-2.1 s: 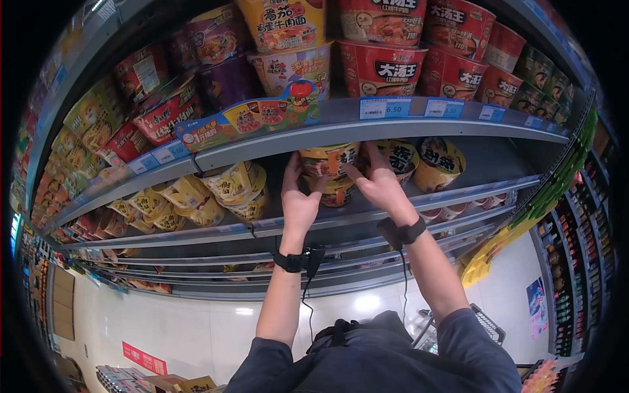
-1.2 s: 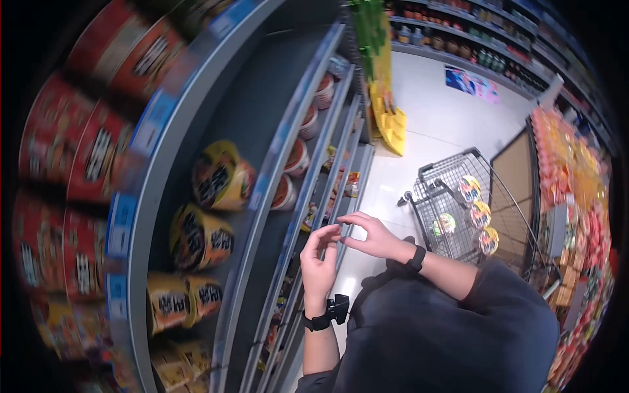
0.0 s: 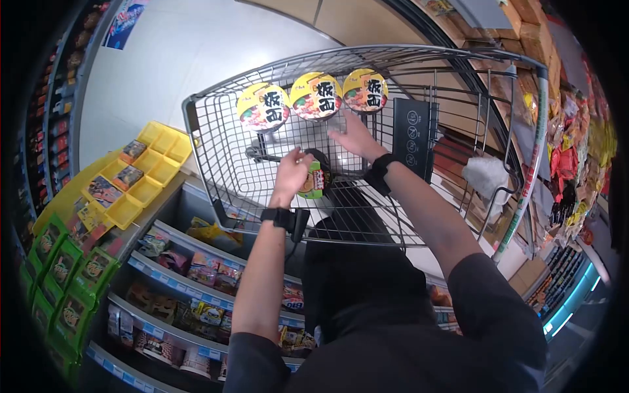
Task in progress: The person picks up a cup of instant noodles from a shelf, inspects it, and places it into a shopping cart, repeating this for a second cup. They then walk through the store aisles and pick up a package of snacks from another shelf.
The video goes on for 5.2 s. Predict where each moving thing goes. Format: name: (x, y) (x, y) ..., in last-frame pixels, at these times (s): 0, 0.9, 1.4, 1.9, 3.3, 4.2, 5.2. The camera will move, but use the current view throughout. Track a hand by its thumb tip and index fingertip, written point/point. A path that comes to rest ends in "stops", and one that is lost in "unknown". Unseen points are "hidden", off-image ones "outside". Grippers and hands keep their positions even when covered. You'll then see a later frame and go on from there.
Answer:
yellow instant noodle cup: (316, 96) (310, 136) (262, 324) outside outside outside outside
left hand: (308, 155)/(298, 147) (298, 190)/(282, 161) (279, 359)/(248, 359) outside outside outside outside
right hand: (331, 131)/(341, 108) (335, 121)/(338, 113) (275, 320)/(272, 309) outside outside outside outside

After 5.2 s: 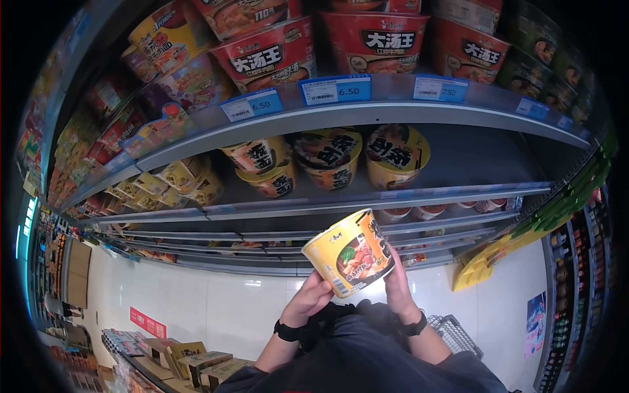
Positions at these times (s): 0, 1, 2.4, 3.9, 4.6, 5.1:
yellow instant noodle cup: (349, 253) (348, 241) (341, 248) (341, 266) (356, 258) (353, 246)
left hand: (325, 280)/(335, 254) (311, 262)/(322, 245) (307, 257)/(314, 241) (307, 272)/(304, 241) (318, 266)/(325, 258) (316, 260)/(315, 236)
right hand: (391, 275)/(383, 241) (375, 269)/(386, 233) (372, 270)/(378, 236) (372, 270)/(382, 226) (390, 247)/(379, 260) (386, 255)/(391, 229)

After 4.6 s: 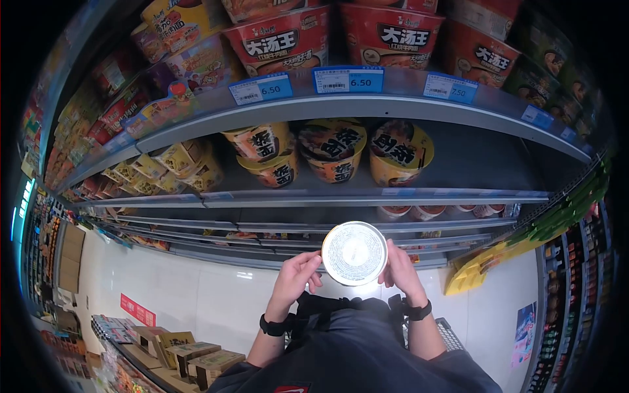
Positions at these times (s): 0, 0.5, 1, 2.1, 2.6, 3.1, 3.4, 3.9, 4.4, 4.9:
yellow instant noodle cup: (354, 253) (352, 241) (344, 238) (336, 151) (332, 143) stops
left hand: (316, 258)/(323, 251) (315, 252)/(314, 228) (317, 254)/(306, 215) (310, 177)/(292, 145) (318, 189)/(306, 149) (360, 262)/(373, 249) (397, 321)/(411, 315) (427, 377)/(433, 372) (439, 380)/(443, 373) (441, 368)/(445, 359)
right hand: (389, 243)/(377, 257) (385, 252)/(391, 225) (365, 256)/(383, 213) (328, 169)/(371, 123) (319, 148)/(358, 116) (365, 260)/(404, 252) (400, 315)/(426, 315) (425, 368)/(429, 367) (418, 382)/(413, 382) (427, 380)/(419, 383)

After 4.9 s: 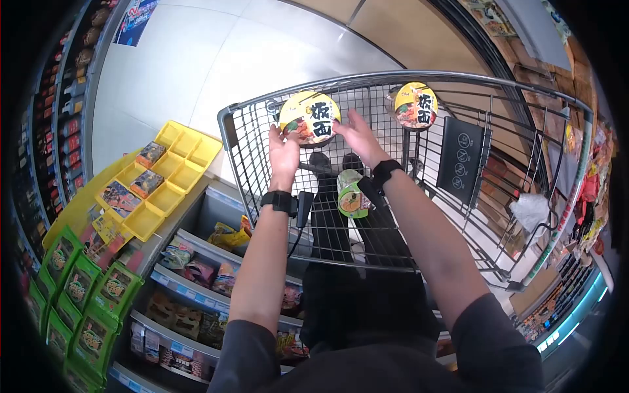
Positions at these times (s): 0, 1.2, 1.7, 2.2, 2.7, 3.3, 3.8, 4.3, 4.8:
yellow instant noodle cup: (310, 118) (290, 368) outside outside outside outside outside outside outside
left hand: (295, 132)/(274, 127) (280, 383)/(262, 378) outside outside outside outside outside outside outside
right hand: (336, 124)/(349, 112) (334, 387)/(306, 377) outside outside outside outside outside outside outside

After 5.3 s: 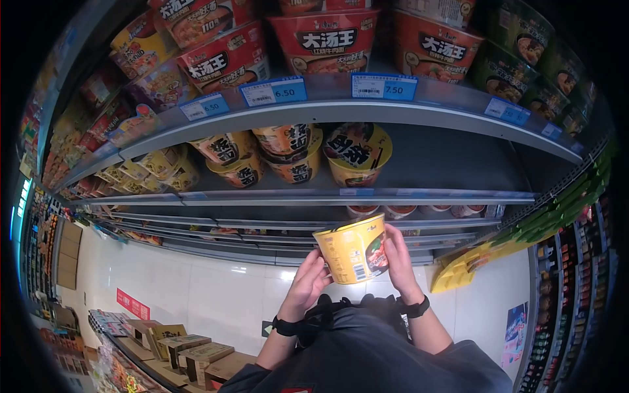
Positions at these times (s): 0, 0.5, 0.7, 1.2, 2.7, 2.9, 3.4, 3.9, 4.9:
left hand: (315, 258)/(327, 247) (314, 256)/(323, 243) (319, 259)/(322, 242) (320, 254)/(327, 239) (312, 251)/(323, 240) (316, 254)/(322, 240) (312, 268)/(314, 241) (308, 256)/(309, 234) (293, 260)/(308, 233)
right hand: (385, 240)/(381, 227) (380, 238)/(373, 227) (385, 235)/(374, 227) (382, 236)/(372, 224) (386, 234)/(383, 220) (382, 239)/(377, 224) (377, 259)/(374, 223) (383, 241)/(382, 235) (384, 237)/(373, 242)

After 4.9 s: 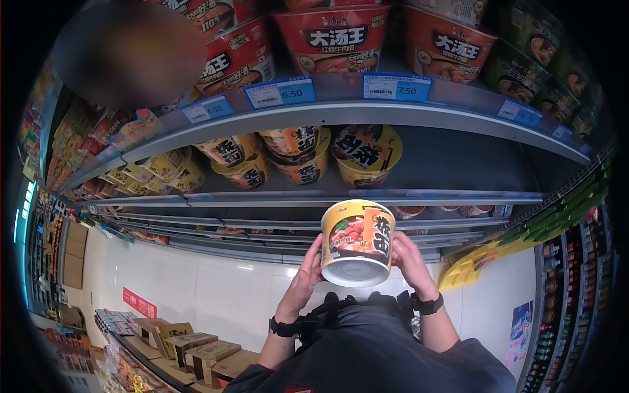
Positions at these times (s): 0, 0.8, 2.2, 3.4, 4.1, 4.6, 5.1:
yellow instant noodle cup: (357, 242) (371, 224) (368, 144) hidden hidden hidden hidden
yellow instant noodle cup: hidden hidden hidden outside outside (377, 392) (422, 384)
left hand: (302, 265)/(316, 236) (351, 276)/(331, 225) (361, 187)/(352, 172) (414, 368)/(418, 364) outside outside/(391, 392) (433, 368)/(434, 372)
right hand: (394, 240)/(383, 244) (403, 259)/(405, 208) (401, 175)/(412, 157) (404, 373)/(404, 374) outside (371, 391)/(363, 392) (415, 392)/outside

